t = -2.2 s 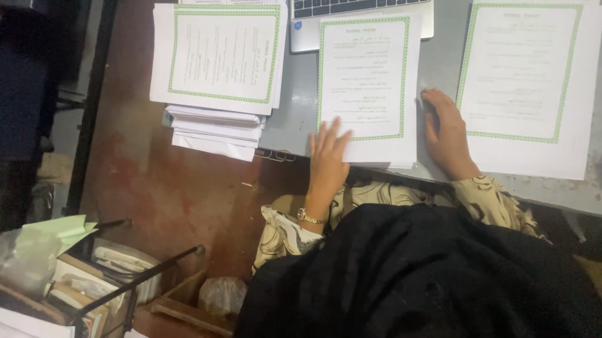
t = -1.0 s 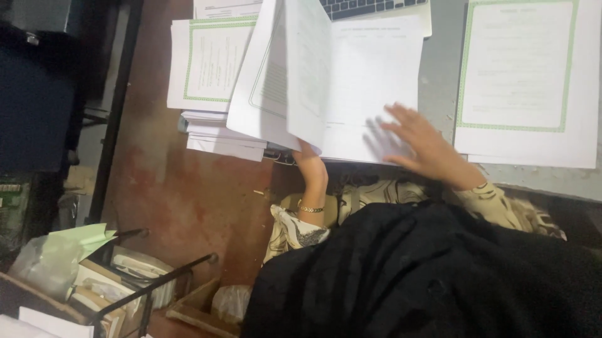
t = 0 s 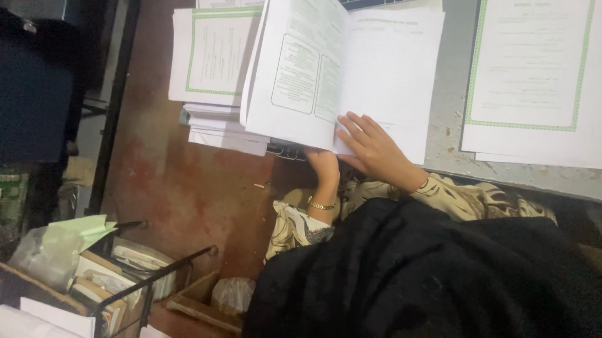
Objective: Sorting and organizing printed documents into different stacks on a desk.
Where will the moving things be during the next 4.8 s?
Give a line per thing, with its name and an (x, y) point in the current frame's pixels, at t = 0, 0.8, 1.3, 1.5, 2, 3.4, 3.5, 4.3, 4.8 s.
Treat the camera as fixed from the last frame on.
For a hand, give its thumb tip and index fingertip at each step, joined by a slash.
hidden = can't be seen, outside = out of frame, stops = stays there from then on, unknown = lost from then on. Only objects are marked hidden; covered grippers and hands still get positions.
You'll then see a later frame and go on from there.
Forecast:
green-bordered paper booklet: (340, 83) (335, 82) (348, 97) (354, 83) (347, 90) (382, 93) (400, 95) (547, 54) (550, 68)
left hand: (314, 136)/(310, 133) (308, 132)/(305, 129) (302, 126)/(301, 129) (302, 126)/(305, 140) (294, 129)/(294, 133) (347, 131)/(334, 120) (365, 138)/(349, 121) (370, 163)/(376, 137) (365, 164)/(374, 137)
right hand: (336, 157)/(336, 132) (392, 140)/(378, 130) (524, 27)/(522, 26) outside (473, 44)/(479, 38) (415, 142)/(427, 99) (394, 170)/(388, 124) (526, 122)/(505, 94) (448, 127)/(446, 102)

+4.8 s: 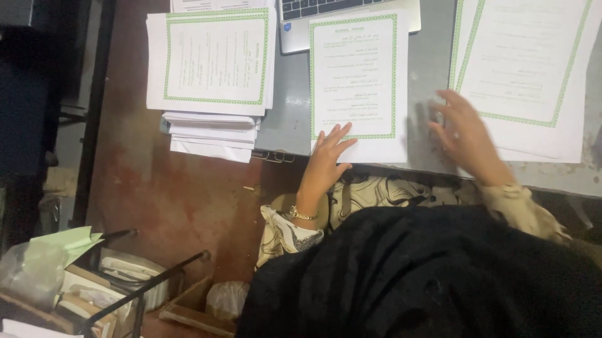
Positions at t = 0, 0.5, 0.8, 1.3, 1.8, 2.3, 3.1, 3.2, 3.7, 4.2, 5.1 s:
green-bordered paper booklet: (358, 87) (357, 84) (356, 84) (352, 82) (300, 77) (314, 84) (315, 82) stops
left hand: (351, 166)/(358, 139) (342, 158)/(355, 140) (314, 155)/(316, 126) (296, 130)/(298, 127) (289, 137)/(297, 137) (292, 134)/(299, 134) (298, 143)/(288, 137) (296, 138)/(286, 131) (293, 137)/(288, 131) (294, 136)/(289, 130) (297, 141)/(296, 134)
right hand: (429, 127)/(427, 103) (413, 118)/(410, 99) (424, 114)/(419, 94) (441, 110)/(434, 86) (396, 140)/(400, 107) (354, 154)/(360, 126) (343, 156)/(339, 129) (344, 158)/(336, 131) (344, 155)/(336, 130) (342, 157)/(332, 128) (340, 153)/(323, 135)

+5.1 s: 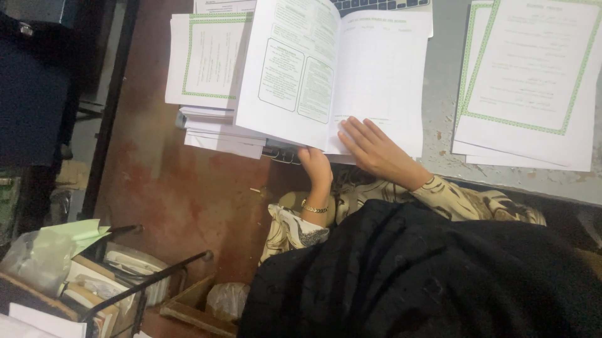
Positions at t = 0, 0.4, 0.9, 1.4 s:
left hand: (308, 143)/(308, 137) (302, 145)/(306, 142) (291, 127)/(294, 149) (290, 129)/(294, 146)
right hand: (352, 154)/(336, 135) (394, 138)/(379, 130) (474, 57)/(467, 60) outside

